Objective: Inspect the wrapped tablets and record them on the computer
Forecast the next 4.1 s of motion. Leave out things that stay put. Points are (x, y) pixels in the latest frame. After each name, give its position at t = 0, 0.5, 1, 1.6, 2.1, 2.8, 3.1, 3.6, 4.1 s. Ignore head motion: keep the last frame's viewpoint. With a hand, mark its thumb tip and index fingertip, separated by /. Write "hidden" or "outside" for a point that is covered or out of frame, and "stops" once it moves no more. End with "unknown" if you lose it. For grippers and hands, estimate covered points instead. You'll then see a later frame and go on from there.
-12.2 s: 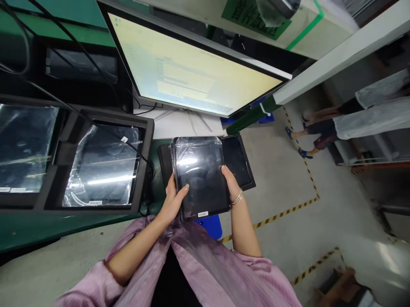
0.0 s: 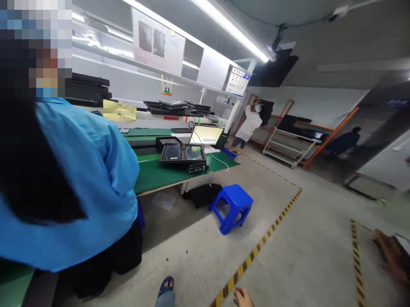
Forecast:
black two-slot foam tray: (183, 154) (183, 154) (185, 156) (186, 152) (191, 155) (192, 157) (192, 153) (191, 161) (190, 160)
wrapped tablet with two labels: (173, 153) (173, 153) (174, 154) (174, 151) (180, 155) (182, 155) (182, 147) (182, 144) (182, 141)
wrapped tablet with one label: (195, 153) (195, 153) (196, 154) (197, 149) (200, 151) (201, 153) (200, 150) (202, 158) (202, 159)
right hand: (229, 281)/(229, 284) (216, 192)/(216, 198) (204, 157)/(205, 160) (204, 155)/(206, 159) (208, 155)/(209, 159) stops

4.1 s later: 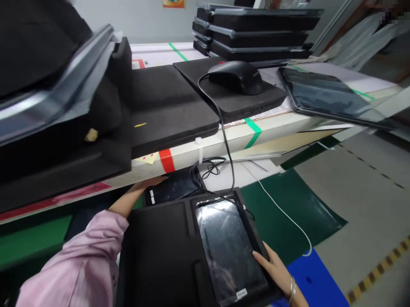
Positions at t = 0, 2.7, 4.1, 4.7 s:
black two-slot foam tray: (192, 252) (289, 219) stops
wrapped tablet with one label: (229, 250) hidden (313, 218) (313, 218)
left hand: (173, 169)/(169, 163) (229, 275)/(216, 265) (195, 267)/(188, 265) (196, 265)/(183, 261)

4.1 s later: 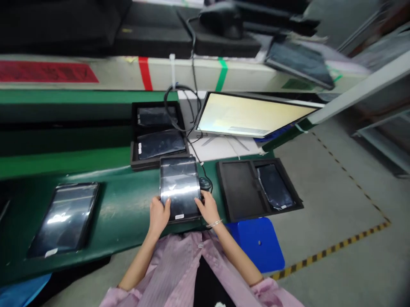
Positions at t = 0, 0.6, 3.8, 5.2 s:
right hand: (197, 198)/(198, 192) (318, 29)/(310, 4) (221, 23)/outside (221, 30)/(210, 9)

